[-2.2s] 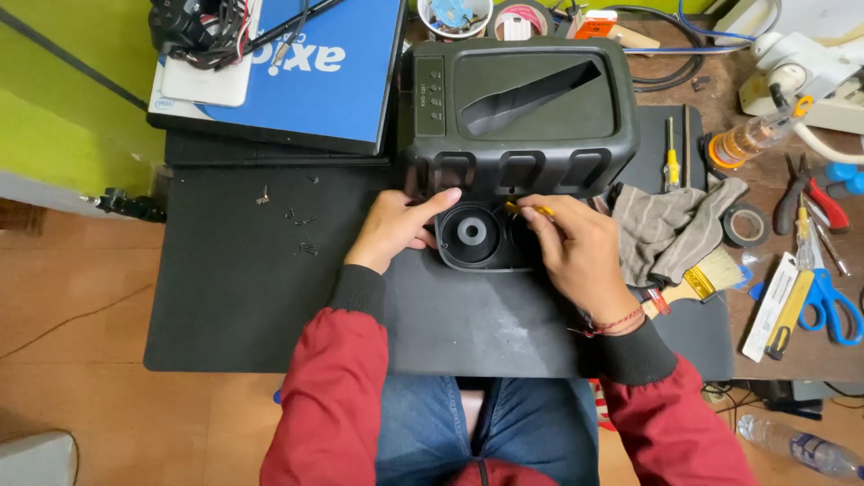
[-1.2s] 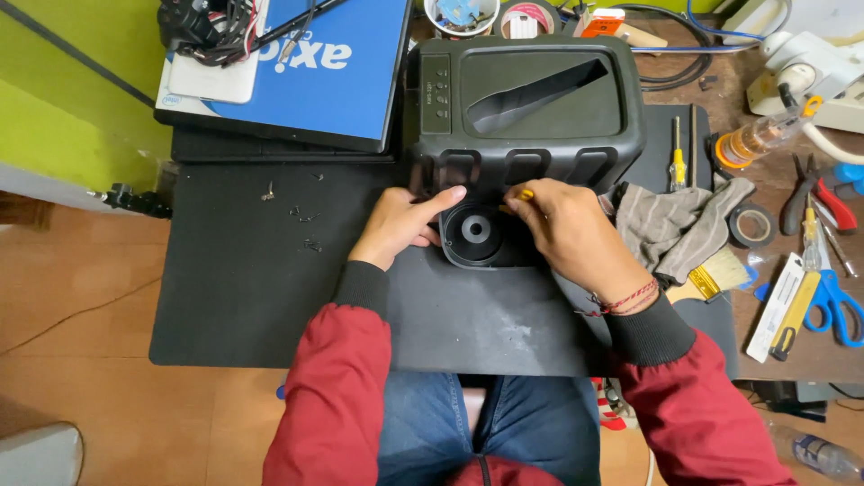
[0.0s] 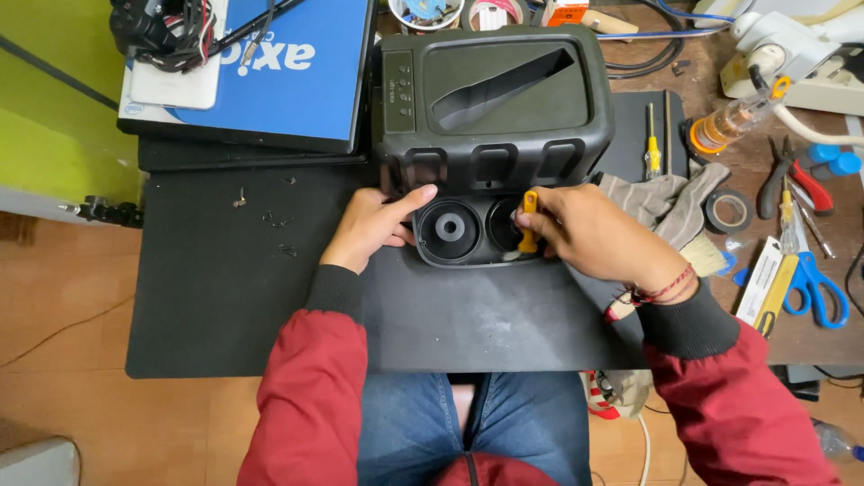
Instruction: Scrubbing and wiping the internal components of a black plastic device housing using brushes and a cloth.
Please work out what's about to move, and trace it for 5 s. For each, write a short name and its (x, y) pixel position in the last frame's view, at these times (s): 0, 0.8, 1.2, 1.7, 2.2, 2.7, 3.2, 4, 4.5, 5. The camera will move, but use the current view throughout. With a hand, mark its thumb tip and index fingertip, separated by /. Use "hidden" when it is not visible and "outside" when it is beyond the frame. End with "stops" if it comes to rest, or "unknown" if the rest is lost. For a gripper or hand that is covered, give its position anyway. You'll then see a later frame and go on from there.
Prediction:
small yellow-handled brush: (528, 224) (540, 190) (536, 182) (533, 214) (550, 191) (510, 217) (532, 185) (565, 206) (520, 210) (484, 230)
right hand: (526, 214)/(533, 230) (532, 189)/(531, 191) (536, 190)/(545, 201) (518, 205)/(537, 223) (551, 183)/(550, 179) (504, 203)/(519, 225) (532, 182)/(531, 183) (566, 194)/(575, 210) (533, 190)/(518, 202) (493, 211)/(481, 225)

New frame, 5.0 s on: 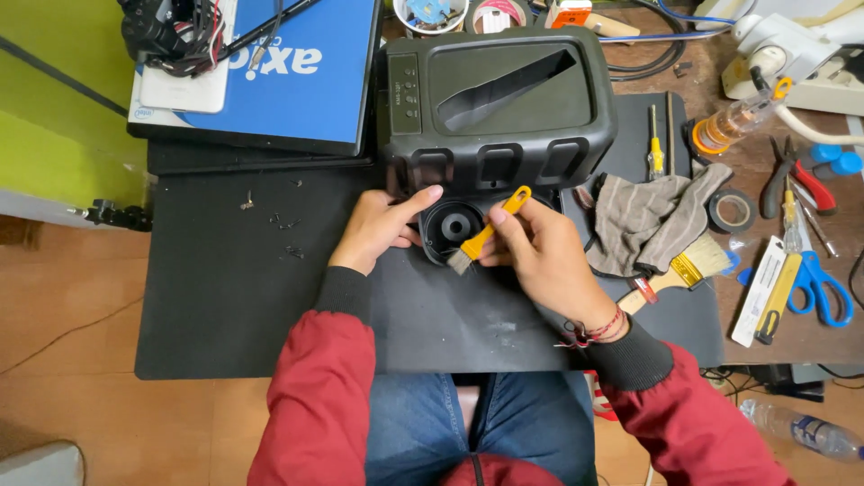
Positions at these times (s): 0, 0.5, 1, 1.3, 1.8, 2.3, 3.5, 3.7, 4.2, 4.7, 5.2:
small yellow-handled brush: (489, 229) (473, 225) (456, 230) (476, 206) (462, 212) (454, 229) (483, 196) (476, 193) (479, 205) (482, 192) (446, 211)
right hand: (497, 210)/(486, 225) (469, 211)/(461, 227) (455, 222)/(461, 234) (483, 187)/(476, 197) (468, 194)/(464, 200) (451, 220)/(450, 221) (480, 188)/(476, 197) (473, 201)/(482, 216) (491, 183)/(478, 193) (494, 182)/(483, 182) (443, 199)/(442, 212)

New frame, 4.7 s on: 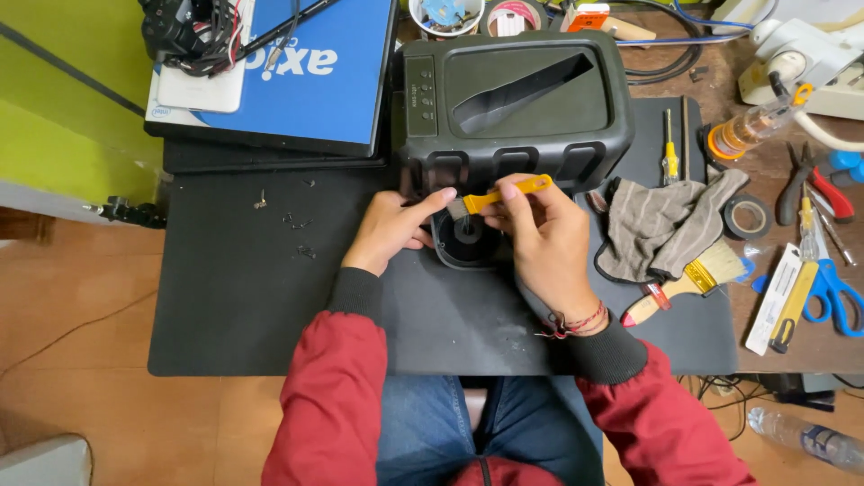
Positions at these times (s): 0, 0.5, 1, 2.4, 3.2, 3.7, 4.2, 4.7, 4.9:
small yellow-handled brush: (498, 196) (460, 213) (475, 230) (482, 216) (460, 225) (480, 200) (478, 228) (483, 234) (493, 221)
right hand: (511, 186)/(499, 186) (459, 202)/(456, 215) (475, 217)/(473, 227) (497, 205)/(480, 208) (454, 214)/(468, 230) (472, 200)/(471, 203) (482, 206)/(474, 227) (481, 226)/(479, 235) (508, 202)/(493, 212)

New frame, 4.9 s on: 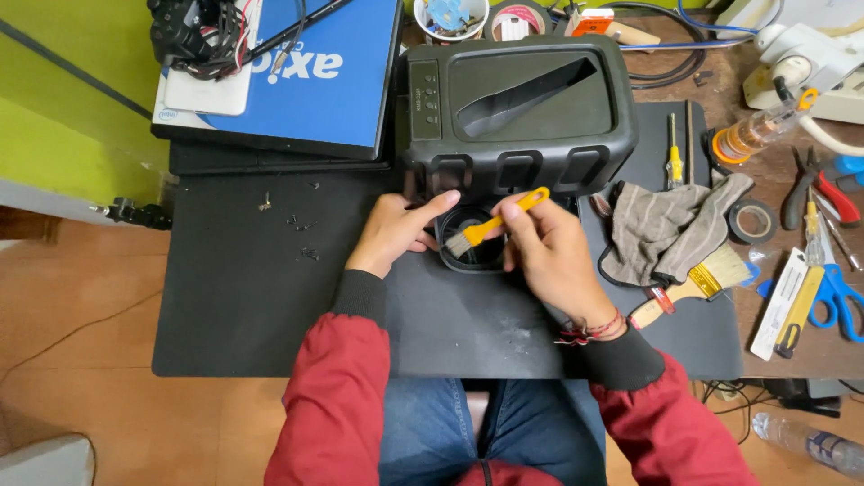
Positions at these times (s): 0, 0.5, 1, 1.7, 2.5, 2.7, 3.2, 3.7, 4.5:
small yellow-handled brush: (495, 223) (504, 227) (548, 211) (530, 237) (483, 239) (490, 239) (467, 255) (489, 237) (594, 212)
right hand: (511, 204)/(495, 214) (502, 219)/(510, 233) (556, 193)/(550, 203) (536, 230)/(533, 236) (501, 225)/(484, 232) (501, 228)/(493, 235) (476, 250)/(469, 257) (511, 230)/(490, 232) (624, 205)/(599, 204)

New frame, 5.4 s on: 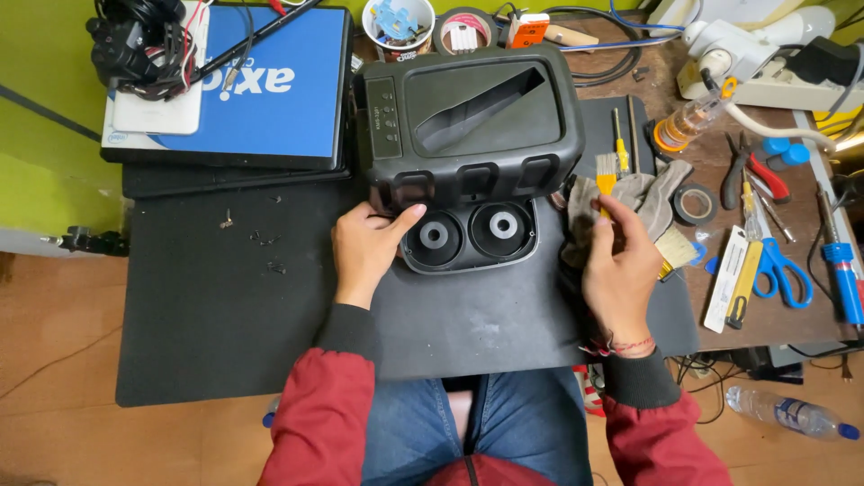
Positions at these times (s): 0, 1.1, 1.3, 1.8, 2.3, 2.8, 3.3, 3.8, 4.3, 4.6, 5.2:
small yellow-handled brush: (605, 185) hidden hidden (588, 153) (588, 153) (588, 153) hidden hidden hidden hidden hidden
red toothbrush: (559, 203) (559, 203) (559, 203) (559, 203) (580, 232) (516, 253) (487, 281) (387, 263) (245, 268) (294, 261) (353, 265)
grey striped cloth: (637, 205) (637, 205) (637, 205) (637, 205) (637, 205) (635, 213) (718, 163) (445, 249) (302, 245) (334, 245) (333, 248)
small clear spray bottle: hidden hidden hidden hidden hidden hidden (640, 222) (640, 222) (615, 210) (620, 215) (628, 224)
left hand: (414, 212)/(390, 219) (454, 249)/(456, 260) (513, 252)/(513, 279) (552, 278)/(548, 299) (562, 280)/(560, 241) (547, 261)/(548, 256) (503, 290)/(514, 290) (455, 267)/(425, 278) (296, 266)/(271, 285) (324, 273)/(305, 279) (370, 281)/(385, 269)
right hand: (607, 220)/(603, 198) (549, 261)/(542, 264) (554, 241)/(551, 221) (579, 233)/(601, 217) (589, 230)/(595, 228) (637, 237)/(652, 220) (824, 148)/(836, 138) (487, 263)/(483, 242) (604, 210)/(607, 188) (622, 235)/(640, 215) (656, 216)/(642, 204)

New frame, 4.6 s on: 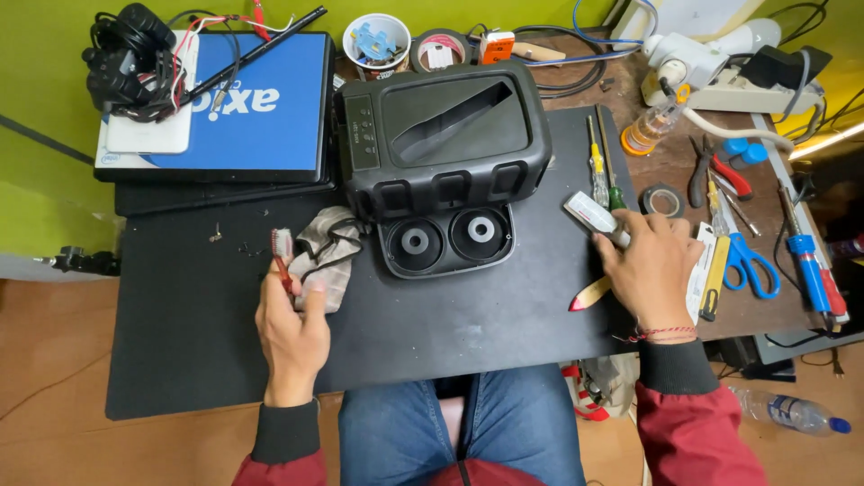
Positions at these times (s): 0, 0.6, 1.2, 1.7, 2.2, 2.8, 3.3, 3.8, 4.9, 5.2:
red toothbrush: (286, 274) (343, 276) (451, 275) (415, 265) (374, 252) (372, 258) stops
small clear spray bottle: (597, 219) (601, 226) (497, 304) (519, 274) (495, 285) (509, 276) (553, 249) (535, 244) (441, 255) (482, 278)
left hand: (314, 283)/(296, 290) (358, 289)/(372, 278) (445, 296)/(458, 268) (419, 289)/(429, 266) (387, 268)/(390, 257) (393, 264)/(379, 244) (393, 263)/(379, 243) (390, 264)/(380, 246) (379, 266)/(378, 244) (382, 266)/(378, 244)
right hand: (601, 238)/(617, 219) (628, 218)/(615, 207) (496, 281)/(471, 253) (524, 262)/(508, 235) (490, 283)/(481, 246) (502, 281)/(497, 251) (545, 255)/(546, 220) (529, 251)/(527, 220) (442, 264)/(431, 233) (478, 288)/(471, 255)

